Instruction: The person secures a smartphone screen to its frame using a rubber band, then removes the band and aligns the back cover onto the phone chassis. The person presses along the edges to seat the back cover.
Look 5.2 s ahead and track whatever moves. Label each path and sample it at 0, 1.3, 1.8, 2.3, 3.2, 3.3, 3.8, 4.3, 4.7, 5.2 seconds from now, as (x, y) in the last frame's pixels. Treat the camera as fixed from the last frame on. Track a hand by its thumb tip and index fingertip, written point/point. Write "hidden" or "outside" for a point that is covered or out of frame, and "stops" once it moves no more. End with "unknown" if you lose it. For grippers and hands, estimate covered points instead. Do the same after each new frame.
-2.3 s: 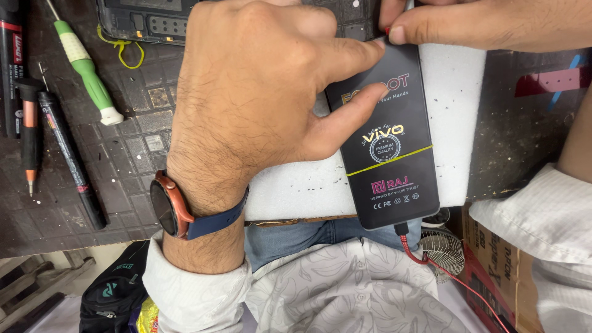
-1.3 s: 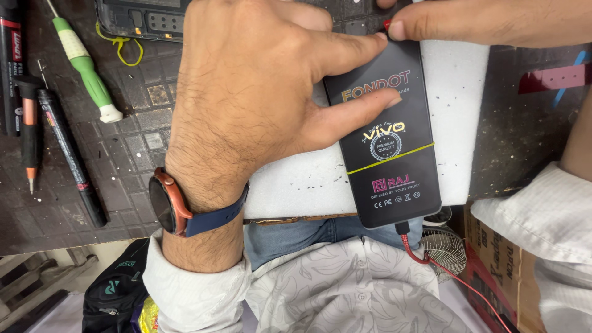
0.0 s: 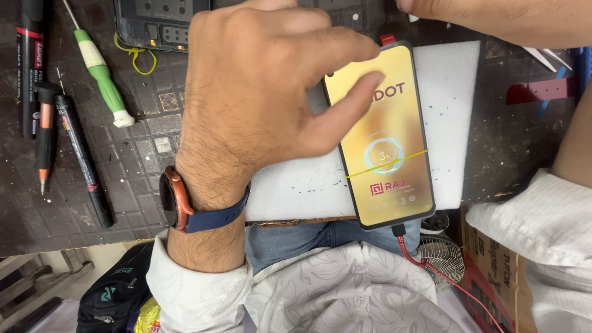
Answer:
left hand: (361, 76)/(360, 57) (354, 12)/(336, 14) (356, 35)/(346, 29) (356, 34)/(341, 32) (355, 33)/(345, 32) (358, 34)/(343, 32) (358, 34)/(343, 31) (351, 18)/(336, 21) (350, 9)/(331, 11) (342, 15)/(330, 18)

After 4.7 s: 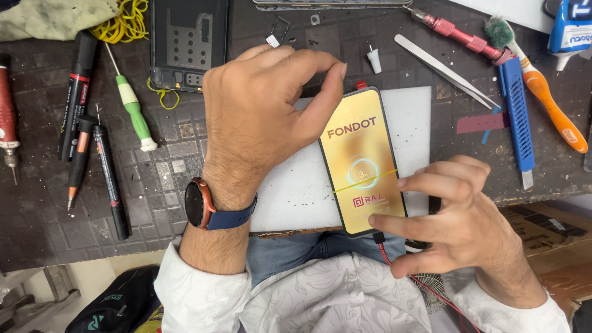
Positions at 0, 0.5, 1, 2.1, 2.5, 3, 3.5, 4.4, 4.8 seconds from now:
right hand: (392, 281)/(380, 220) (449, 274)/(398, 191) (440, 267)/(398, 199) (374, 265)/(360, 234) (395, 288)/(374, 229) (417, 286)/(385, 197) (428, 269)/(389, 175) (405, 291)/(375, 213) (388, 289)/(362, 231)

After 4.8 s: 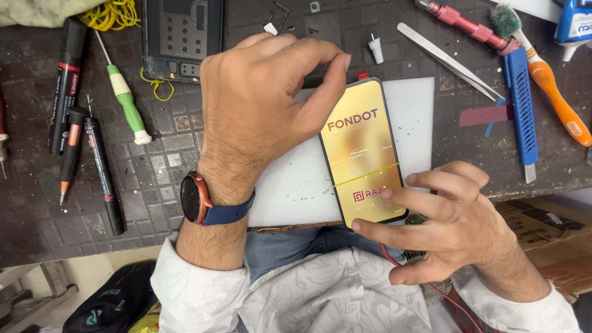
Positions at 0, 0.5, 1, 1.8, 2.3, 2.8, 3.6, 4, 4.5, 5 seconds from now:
right hand: (389, 286)/(363, 227) (403, 293)/(375, 218) (413, 286)/(381, 198) (385, 290)/(362, 230) (387, 274)/(362, 187) (395, 272)/(373, 186) (397, 256)/(394, 175) (394, 265)/(381, 184) (399, 272)/(376, 187) (409, 269)/(381, 185)

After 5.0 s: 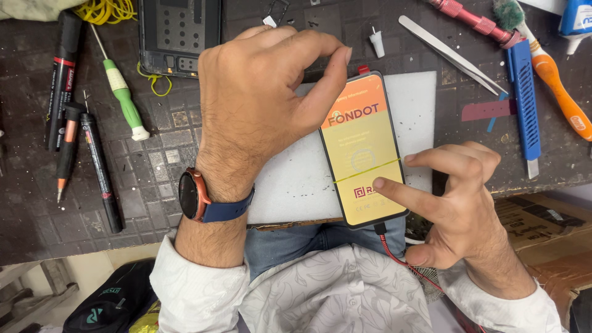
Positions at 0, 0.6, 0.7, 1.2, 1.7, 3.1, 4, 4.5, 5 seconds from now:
left hand: (341, 52)/(331, 56) (320, 88)/(325, 67) (318, 92)/(327, 66) (312, 95)/(326, 69) (316, 97)/(321, 77) (328, 98)/(318, 78) stops
right hand: (411, 265)/(382, 180) (420, 264)/(387, 178) (422, 264)/(387, 178) (424, 265)/(387, 178) (429, 268)/(388, 179) (397, 270)/(370, 187) (393, 262)/(366, 177) (389, 265)/(362, 182) (406, 264)/(381, 175)

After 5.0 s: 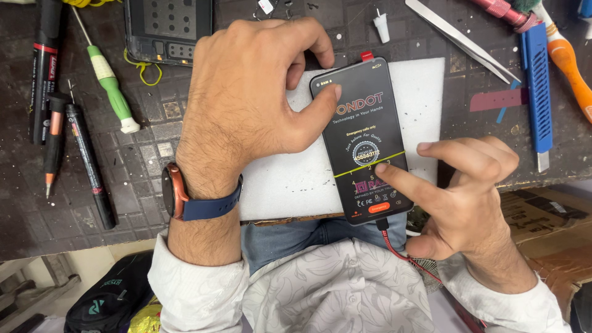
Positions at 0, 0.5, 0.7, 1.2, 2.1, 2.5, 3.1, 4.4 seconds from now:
right hand: (410, 265)/(385, 170) (429, 260)/(401, 169) (429, 261)/(401, 174) (441, 270)/(400, 191) (421, 276)/(382, 176) (401, 272)/(371, 175) (395, 285)/(362, 197) (442, 284)/(398, 205)

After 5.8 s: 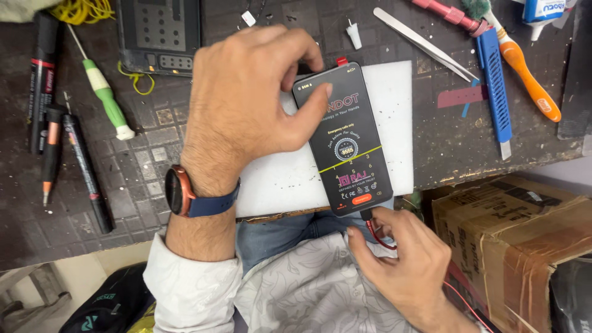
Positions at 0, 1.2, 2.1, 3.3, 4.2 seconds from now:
smartphone with printed screen film: (343, 140) (342, 143) (344, 140) (364, 152) (352, 159)
yellow rubber band: (350, 159) (350, 159) (346, 161) (389, 188) (363, 192)
left hand: (325, 89)/(308, 72) (318, 98)/(305, 75) (317, 70)/(300, 62) (365, 161)/(378, 137) (358, 169)/(365, 167)
right hand: (356, 229)/(377, 217) (365, 209)/(378, 210) (330, 187)/(389, 137) (363, 204)/(426, 137) (368, 217)/(368, 197)

